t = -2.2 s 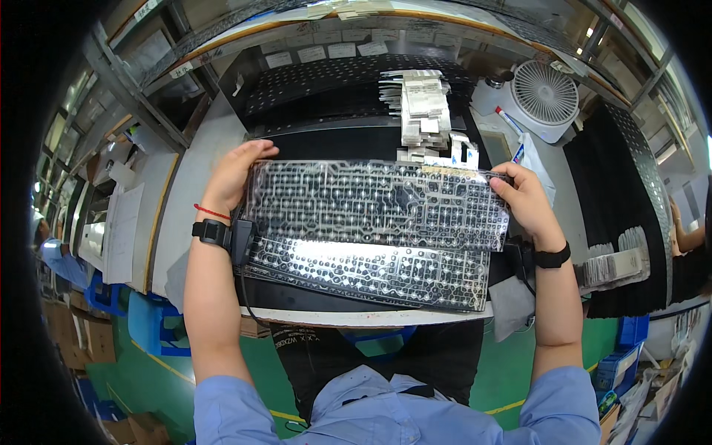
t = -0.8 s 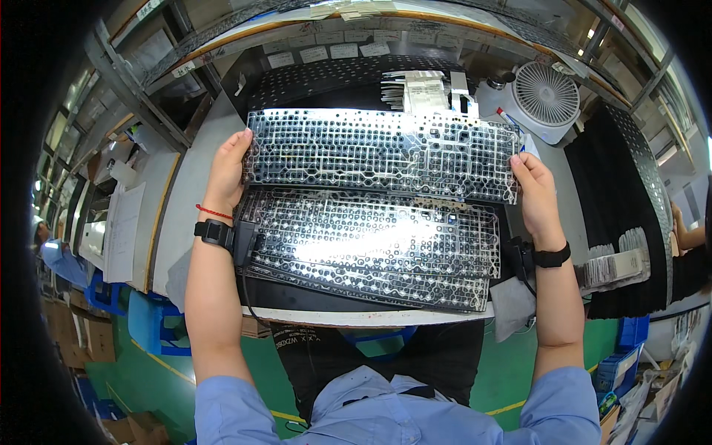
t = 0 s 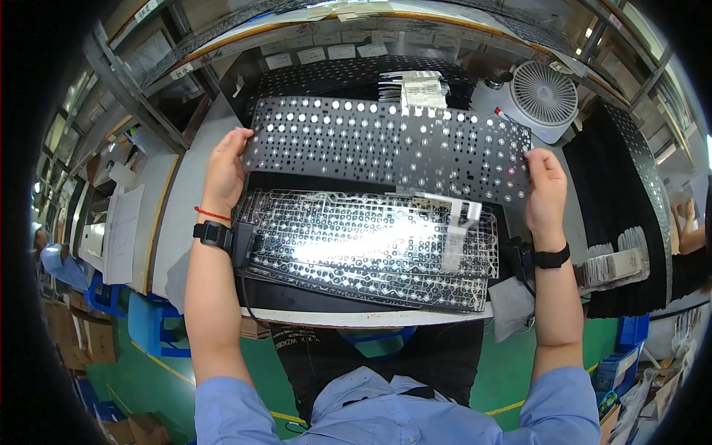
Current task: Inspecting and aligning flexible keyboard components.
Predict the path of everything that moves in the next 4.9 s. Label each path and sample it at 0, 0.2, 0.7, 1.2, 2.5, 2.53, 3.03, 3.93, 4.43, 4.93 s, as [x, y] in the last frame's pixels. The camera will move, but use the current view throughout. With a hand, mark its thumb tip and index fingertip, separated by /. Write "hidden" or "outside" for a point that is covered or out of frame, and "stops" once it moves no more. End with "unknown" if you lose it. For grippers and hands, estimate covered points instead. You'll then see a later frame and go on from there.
flexible keyboard circuit sheet: [388, 146] [389, 141] [352, 83] [352, 83] [390, 102] [394, 115] [379, 198] [387, 164] [360, 76] [360, 76]
flexible keyboard circuit sheet: [369, 234] [369, 234] [369, 234] [369, 234] [369, 234] [369, 234] [369, 234] [369, 234] [369, 234] [385, 211]
left hand: [239, 127]/[251, 128] [252, 134]/[260, 132] [235, 133]/[240, 125] [236, 133]/[246, 128] [323, 116]/[330, 108] [326, 130]/[334, 120] [259, 141]/[264, 141] [257, 136]/[268, 138] [231, 124]/[242, 117] [252, 134]/[267, 137]
right hand: [532, 154]/[526, 151] [521, 156]/[520, 143] [518, 157]/[510, 148] [477, 209]/[475, 202] [507, 155]/[487, 157] [510, 153]/[487, 155] [477, 197]/[473, 166] [504, 159]/[498, 146] [502, 166]/[497, 158] [486, 184]/[483, 187]

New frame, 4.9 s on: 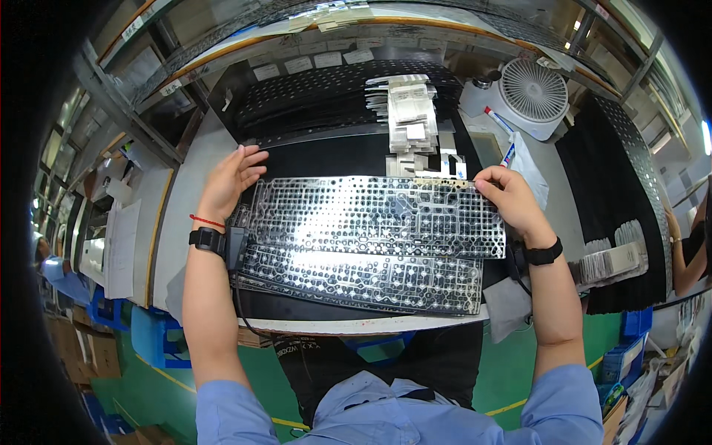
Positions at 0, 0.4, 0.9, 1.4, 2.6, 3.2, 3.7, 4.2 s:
flexible keyboard circuit sheet: [376, 217] [379, 212] [373, 179] [376, 154] [341, 84] stops
flexible keyboard circuit sheet: [362, 280] [362, 280] [362, 280] [362, 280] [362, 280] [362, 280] [360, 262] [368, 226]
left hand: [241, 147]/[257, 149] [248, 152]/[261, 153] [248, 152]/[258, 157] [240, 148]/[250, 151] [218, 142]/[226, 132] [227, 144]/[238, 135] [228, 145]/[241, 138] [263, 176]/[269, 161]
right hand: [476, 185]/[474, 188] [482, 174]/[478, 176] [497, 157]/[488, 160] [504, 155]/[495, 163] [481, 180]/[481, 179] [468, 259]/[465, 230] [466, 242]/[462, 233] [476, 189]/[471, 190]

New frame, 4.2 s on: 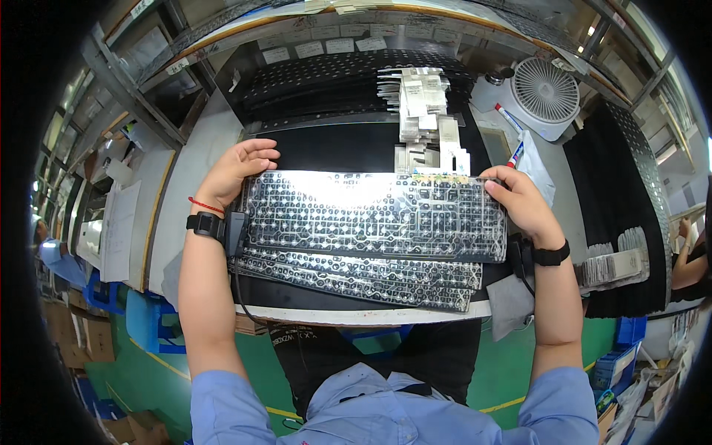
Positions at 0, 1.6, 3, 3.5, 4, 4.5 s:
flexible keyboard circuit sheet: [376, 215] [378, 132] [352, 70] stops
flexible keyboard circuit sheet: hidden [373, 223] [373, 223] [372, 199] [374, 193] [376, 182]
left hand: [268, 159]/[275, 144] [224, 127]/[236, 132] [231, 127]/[244, 120] [250, 134]/[263, 133] [265, 154]/[272, 141] [258, 138]/[267, 140]
right hand: [485, 184]/[480, 185] [539, 146]/[523, 147] [481, 200]/[477, 187] [494, 175]/[490, 177] [490, 181]/[485, 170] [496, 170]/[491, 169]

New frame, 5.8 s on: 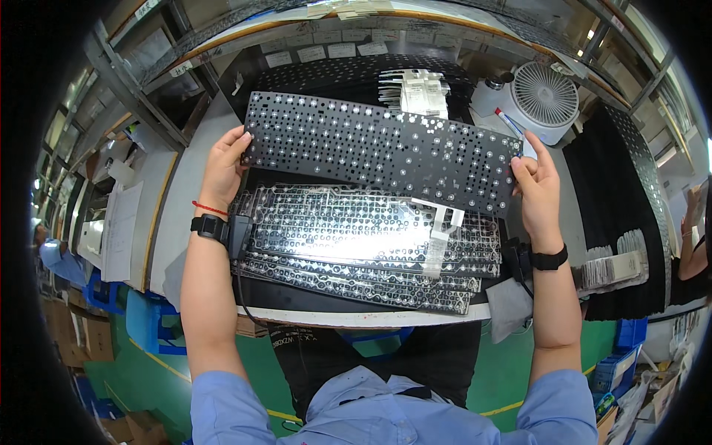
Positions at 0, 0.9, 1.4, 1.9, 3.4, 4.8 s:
flexible keyboard circuit sheet: [384, 148] [354, 75] [354, 75] [354, 75] [354, 75] hidden
flexible keyboard circuit sheet: [372, 228] [372, 228] [377, 208] [380, 179] [385, 144] [355, 75]
flexible keyboard circuit sheet: hidden hidden hidden [373, 236] [373, 236] [376, 201]
left hand: [249, 132]/[255, 123] [233, 130]/[241, 119] [253, 134]/[268, 133] [260, 140]/[269, 146] [250, 133]/[257, 130] [249, 134]/[262, 133]
right hand: [516, 159]/[519, 140] [482, 196]/[481, 181] [490, 185]/[489, 187] [503, 167]/[499, 171] [513, 162]/[518, 138] [484, 191]/[483, 191]

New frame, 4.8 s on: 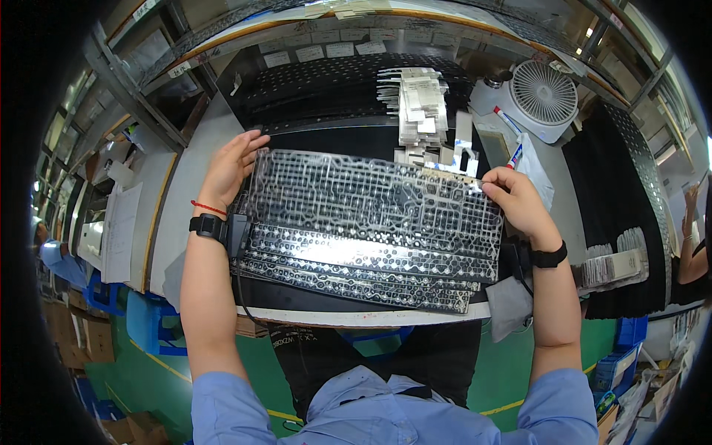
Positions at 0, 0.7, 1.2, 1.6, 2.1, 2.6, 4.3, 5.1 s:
flexible keyboard circuit sheet: [375, 200] [379, 151] [385, 141] [387, 135] [384, 150] [351, 77] stops
flexible keyboard circuit sheet: hidden [372, 233] [372, 233] [372, 233] [372, 233] [372, 233] [379, 156] [380, 152]
left hand: [247, 134]/[260, 133] [244, 131]/[256, 134] [245, 132]/[255, 134] [227, 129]/[241, 134] [250, 137]/[256, 132] [223, 125]/[230, 116] [256, 145]/[267, 140] [269, 155]/[276, 141]
right hand: [483, 190]/[482, 190] [510, 158]/[503, 166] [522, 152]/[512, 161] [531, 153]/[519, 159] [513, 160]/[517, 137] [513, 160]/[509, 146] [513, 158]/[503, 158] [516, 156]/[505, 154]

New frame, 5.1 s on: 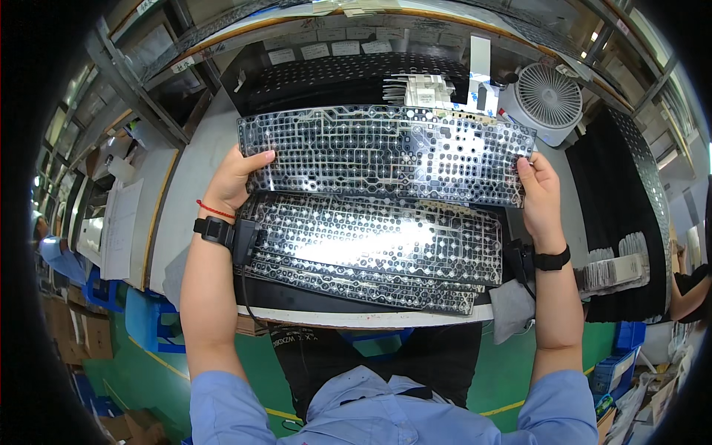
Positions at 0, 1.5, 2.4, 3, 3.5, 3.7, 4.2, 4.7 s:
flexible keyboard circuit sheet: [386, 152] [386, 150] [401, 151] [398, 157] [399, 157] [396, 156] [397, 146] [393, 144]
left hand: [273, 153]/[280, 139] [273, 147]/[280, 138] [224, 128]/[230, 123] [233, 128]/[237, 120] [235, 128]/[242, 120] [230, 128]/[242, 125] [261, 134]/[269, 136] [237, 126]/[251, 130]
right hand: [521, 159]/[511, 157] [522, 159]/[513, 160] [518, 159]/[509, 156] [515, 159]/[507, 158] [516, 160]/[507, 157] [516, 159]/[506, 155] [528, 153]/[514, 159] [553, 153]/[533, 155]

